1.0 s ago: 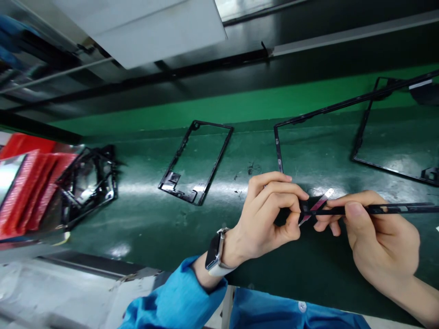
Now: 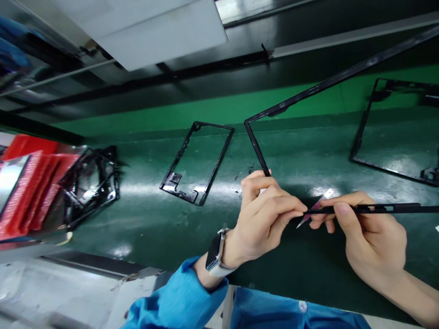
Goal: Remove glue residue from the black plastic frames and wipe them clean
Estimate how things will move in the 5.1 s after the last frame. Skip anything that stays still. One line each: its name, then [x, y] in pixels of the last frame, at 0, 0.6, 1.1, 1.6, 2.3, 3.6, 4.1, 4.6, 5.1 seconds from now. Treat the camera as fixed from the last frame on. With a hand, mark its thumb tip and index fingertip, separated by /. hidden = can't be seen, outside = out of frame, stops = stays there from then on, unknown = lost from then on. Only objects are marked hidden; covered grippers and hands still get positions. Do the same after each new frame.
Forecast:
black plastic frame: [357, 137] [367, 141] [370, 137] [369, 138] [365, 141] [360, 143] [364, 132] [366, 131] [357, 131]
left hand: [299, 206]/[303, 210] [297, 210]/[300, 211] [293, 209]/[299, 204] [292, 209]/[295, 212] [286, 195]/[290, 194] [301, 211]/[300, 219] [305, 209]/[306, 213] [306, 216]/[307, 214] [303, 217]/[304, 220]
right hand: [334, 202]/[321, 206] [345, 197]/[329, 201] [343, 197]/[330, 199] [336, 193]/[327, 198] [344, 188]/[331, 194] [331, 197]/[326, 201] [329, 202]/[327, 202] [322, 202]/[321, 203] [330, 197]/[327, 201]

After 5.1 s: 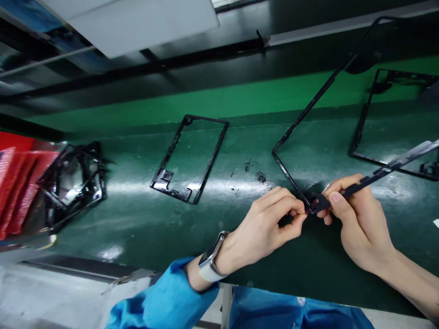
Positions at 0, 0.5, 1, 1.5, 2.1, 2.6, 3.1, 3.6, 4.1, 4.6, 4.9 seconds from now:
black plastic frame: [360, 123] [359, 129] [355, 135] [330, 141] [326, 139] [317, 142] [323, 139] [321, 140] [331, 145] [324, 143] [322, 143]
left hand: [303, 214]/[304, 218] [305, 221]/[304, 225] [310, 233]/[310, 231] [315, 226]/[315, 237] [302, 218]/[306, 228] [292, 210]/[297, 219] [300, 226]/[302, 219] [278, 210]/[279, 217] [299, 219]/[306, 224] [271, 208]/[275, 212] [257, 206]/[258, 209]
right hand: [330, 193]/[327, 197] [337, 189]/[335, 193] [330, 189]/[326, 198] [325, 187]/[314, 163] [323, 192]/[313, 163] [323, 191]/[312, 163] [326, 187]/[314, 160] [331, 187]/[317, 160] [336, 191]/[320, 162] stops

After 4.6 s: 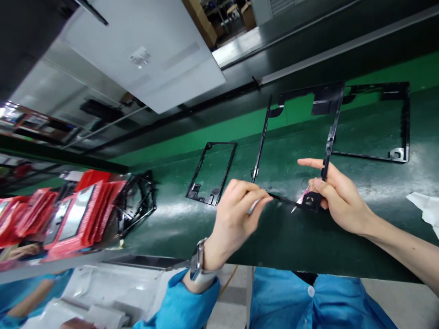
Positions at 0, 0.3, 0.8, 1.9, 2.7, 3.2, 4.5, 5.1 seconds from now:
black plastic frame: [298, 146] [296, 147] [297, 149] [280, 141] [280, 142] [277, 144] [282, 137] [281, 140]
left hand: [265, 195]/[267, 197] [251, 189]/[253, 192] [293, 204]/[295, 205] [282, 182]/[285, 189] [281, 206]/[284, 210] [284, 189]/[287, 197] [265, 193]/[267, 193] [269, 190]/[273, 194]
right hand: [312, 181]/[298, 162] [313, 180]/[298, 162] [311, 180]/[298, 162] [307, 178]/[303, 188] [306, 178]/[302, 188] [305, 180]/[301, 190] [310, 176]/[305, 185] [308, 175]/[305, 184]

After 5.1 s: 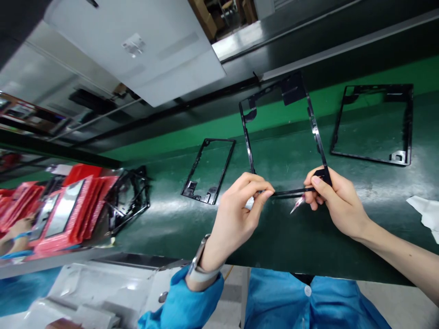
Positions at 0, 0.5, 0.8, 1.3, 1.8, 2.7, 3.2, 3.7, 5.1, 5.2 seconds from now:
black plastic frame: [283, 139] [283, 138] [276, 138] [291, 151] [288, 154] [297, 141] [295, 155] [299, 154] [300, 157] [301, 157]
left hand: [269, 190]/[273, 194] [248, 200]/[253, 202] [264, 204]/[268, 214] [279, 199]/[281, 204] [315, 185]/[312, 190] [290, 205]/[295, 208] [299, 205]/[303, 215] [302, 212]/[305, 208] [301, 218]/[304, 216] [301, 220]/[305, 217]
right hand: [310, 176]/[306, 185] [311, 174]/[308, 183] [311, 176]/[308, 183] [315, 170]/[313, 177] [306, 174]/[306, 179] [343, 160]/[331, 175] [340, 161]/[332, 177] [341, 164]/[331, 179] [344, 164]/[333, 180] [345, 163]/[333, 180]

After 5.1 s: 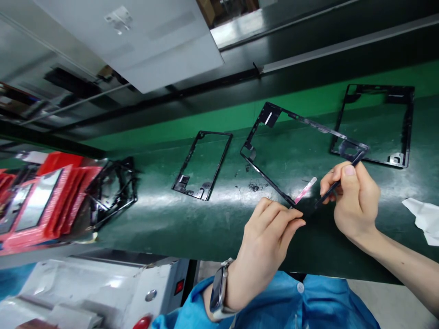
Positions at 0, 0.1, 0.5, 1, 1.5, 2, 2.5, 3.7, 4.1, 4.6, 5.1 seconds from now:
black plastic frame: [300, 155] [302, 156] [299, 164] [290, 166] [289, 167] [285, 176] [284, 178] [290, 179] [294, 176] stops
left hand: [299, 218]/[302, 216] [299, 220]/[303, 217] [304, 227]/[311, 226] [302, 233]/[311, 236] [296, 234]/[303, 239] [307, 250]/[318, 260] [312, 230]/[316, 229] [321, 231]/[325, 232] [322, 230]/[326, 232] [319, 226]/[324, 228] [323, 233]/[326, 230]
right hand: [346, 165]/[333, 181] [348, 164]/[333, 180] [347, 162]/[334, 179] [346, 158]/[334, 180] [348, 158]/[336, 180] [340, 164]/[330, 185] [337, 164]/[329, 185] [338, 166]/[328, 186] [343, 165]/[332, 185] [348, 164]/[335, 184] [349, 163]/[336, 184]

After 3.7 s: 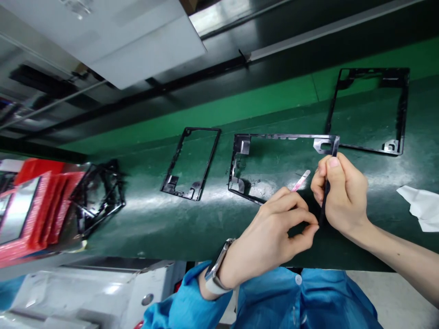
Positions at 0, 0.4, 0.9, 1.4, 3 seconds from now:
black plastic frame: [281, 174] [285, 170] [289, 167] [287, 167] [409, 211]
left hand: [316, 225]/[319, 226] [316, 225]/[320, 226] [313, 220]/[318, 223] [317, 228]/[320, 225] [238, 177]/[239, 169]
right hand: [330, 156]/[321, 179] [336, 155]/[325, 177] [341, 154]/[328, 176] [342, 153]/[329, 175] [429, 297]/[419, 282]

